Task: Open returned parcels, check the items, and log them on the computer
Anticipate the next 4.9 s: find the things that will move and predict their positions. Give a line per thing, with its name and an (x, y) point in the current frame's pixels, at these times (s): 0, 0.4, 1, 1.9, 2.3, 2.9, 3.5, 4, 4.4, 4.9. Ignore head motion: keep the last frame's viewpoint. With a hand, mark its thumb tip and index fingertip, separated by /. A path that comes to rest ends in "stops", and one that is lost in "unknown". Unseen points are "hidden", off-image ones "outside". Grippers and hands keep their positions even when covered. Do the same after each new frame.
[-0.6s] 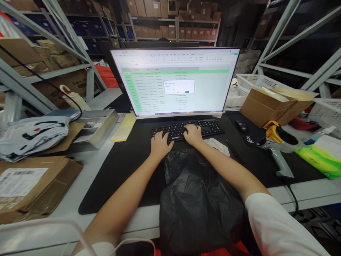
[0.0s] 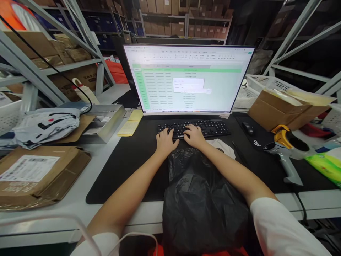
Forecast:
right hand: (185, 135)/(183, 134) (183, 136)/(181, 131) (186, 135)/(183, 127) (187, 132)/(184, 126) (187, 131)/(185, 125) (185, 132)/(184, 128) (186, 132)/(185, 125) (197, 116)/(194, 113) (239, 125)/(243, 120) (243, 127)/(245, 123)

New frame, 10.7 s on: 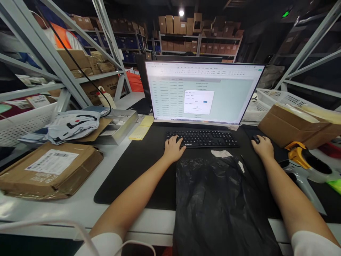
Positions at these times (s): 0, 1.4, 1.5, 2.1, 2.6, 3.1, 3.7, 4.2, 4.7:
right hand: (253, 140)/(257, 136) (193, 143)/(194, 140) (192, 139)/(193, 134) (193, 142)/(192, 139) (193, 143)/(191, 139) (193, 143)/(191, 139) (193, 143)/(191, 139) (203, 136)/(206, 132) (196, 140)/(194, 138)

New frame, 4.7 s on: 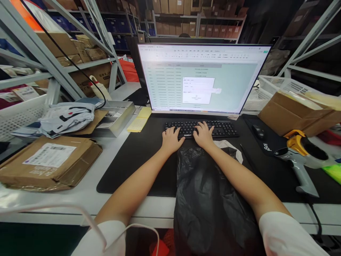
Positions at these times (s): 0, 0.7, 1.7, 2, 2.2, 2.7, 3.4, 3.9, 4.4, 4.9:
right hand: (195, 131)/(193, 128) (190, 132)/(190, 127) (250, 94)/(243, 87) (248, 122)/(250, 122) (249, 131)/(254, 125) (254, 130)/(257, 126) stops

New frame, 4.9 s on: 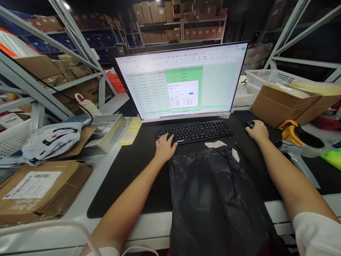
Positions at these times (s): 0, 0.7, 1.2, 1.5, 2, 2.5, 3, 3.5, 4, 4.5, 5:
black computer mouse: (251, 125) (251, 125) (251, 125) (251, 125) (251, 125) (251, 125) (251, 125) (250, 125) (243, 120) (250, 128) (250, 128)
right hand: (247, 127)/(251, 122) (247, 127)/(251, 121) (247, 127)/(250, 122) (247, 127)/(251, 122) (247, 127)/(251, 121) (247, 127)/(251, 120) (247, 127)/(252, 121) (246, 125)/(249, 121) (237, 118)/(235, 115) (199, 128)/(198, 123) (186, 140)/(185, 136)

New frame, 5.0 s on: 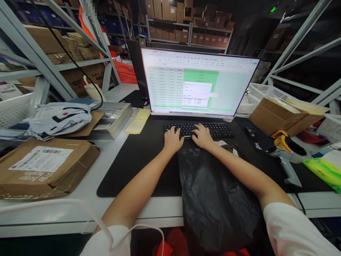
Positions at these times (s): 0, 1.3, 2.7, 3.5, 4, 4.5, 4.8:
left hand: (183, 137)/(179, 129) (181, 135)/(178, 129) (181, 135)/(178, 130) (181, 135)/(178, 130) (193, 132)/(191, 125) (213, 133)/(209, 126) (213, 134)/(209, 126)
right hand: (192, 136)/(191, 133) (231, 112)/(228, 113) (245, 130)/(248, 125) (244, 130)/(246, 127) stops

